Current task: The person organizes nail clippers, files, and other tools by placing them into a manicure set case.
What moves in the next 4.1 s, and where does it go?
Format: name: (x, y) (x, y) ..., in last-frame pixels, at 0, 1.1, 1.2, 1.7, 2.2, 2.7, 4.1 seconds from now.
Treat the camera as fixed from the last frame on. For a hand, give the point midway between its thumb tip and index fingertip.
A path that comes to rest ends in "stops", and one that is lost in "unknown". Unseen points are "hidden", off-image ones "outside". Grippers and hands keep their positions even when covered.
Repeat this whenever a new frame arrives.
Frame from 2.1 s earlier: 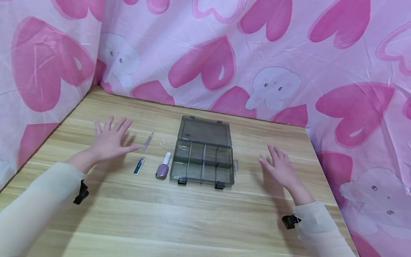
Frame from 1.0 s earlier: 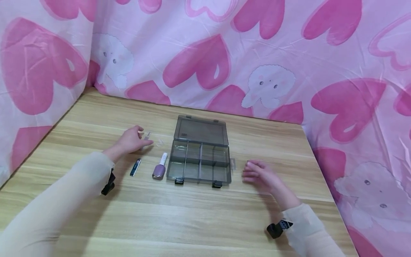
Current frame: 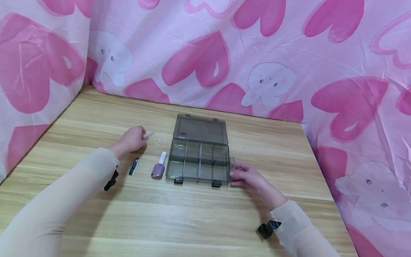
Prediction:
translucent nail file: (148, 136) (149, 132) (152, 131) (164, 131) (190, 133) (209, 138) (211, 155)
left hand: (143, 138) (145, 135) (149, 134) (161, 133) (183, 135) (204, 140) (216, 146)

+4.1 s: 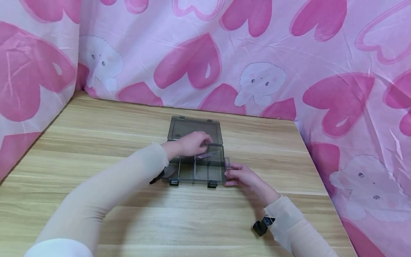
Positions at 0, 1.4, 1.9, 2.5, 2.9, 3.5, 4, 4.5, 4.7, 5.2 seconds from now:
metal nail clipper: (128, 170) (128, 170) (128, 168) (130, 163) (131, 158) (147, 151) (169, 153) (186, 157) (188, 160) (185, 173)
left hand: (209, 146) (134, 158) (128, 169) (126, 167) (130, 163) (144, 155) (169, 156) (185, 160) (188, 162) (189, 159)

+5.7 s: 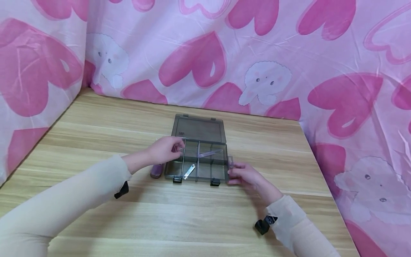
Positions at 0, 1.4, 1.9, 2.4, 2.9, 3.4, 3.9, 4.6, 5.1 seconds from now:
purple nail polish bottle: (157, 171) (159, 164) (155, 160) (153, 155) (157, 150) (175, 151) (191, 155) (212, 165) (214, 169)
left hand: (181, 152) (160, 168) (153, 165) (151, 160) (156, 153) (173, 153) (190, 157) (212, 167) (214, 171)

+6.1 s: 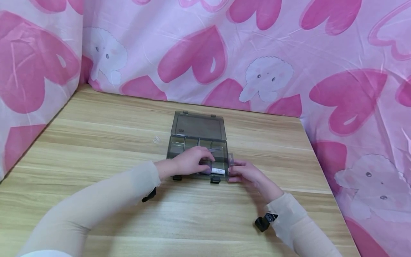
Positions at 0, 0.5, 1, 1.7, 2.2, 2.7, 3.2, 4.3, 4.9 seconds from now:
clear artificial nail tip: (155, 141) (155, 141) (155, 141) (155, 141) (156, 142) (157, 139) (165, 135) (192, 141) (190, 150)
left hand: (212, 165) (179, 142) (158, 141) (158, 143) (157, 145) (154, 140) (164, 137) (191, 143) (193, 141)

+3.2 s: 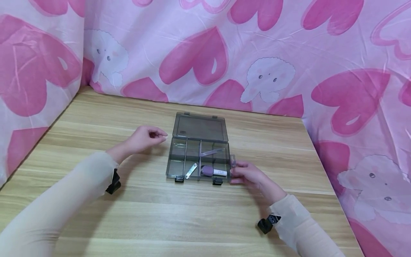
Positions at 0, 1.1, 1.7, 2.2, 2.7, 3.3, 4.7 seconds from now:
clear artificial nail tip: (166, 137) (194, 143) (192, 152) stops
left hand: (165, 138) (193, 145) (195, 143) (168, 132) (161, 138) (162, 141) (160, 135)

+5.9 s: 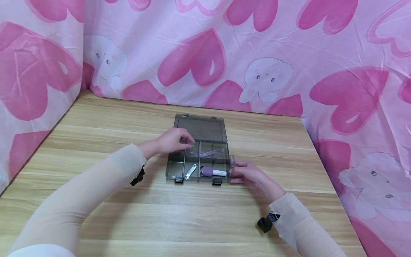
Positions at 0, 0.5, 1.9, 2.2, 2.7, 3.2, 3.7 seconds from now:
clear artificial nail tip: hidden hidden (162, 142) (162, 138) (163, 137) (171, 138) (183, 140)
left hand: (192, 145) (185, 141) (162, 143) (160, 141) (161, 138) (169, 139) (181, 142)

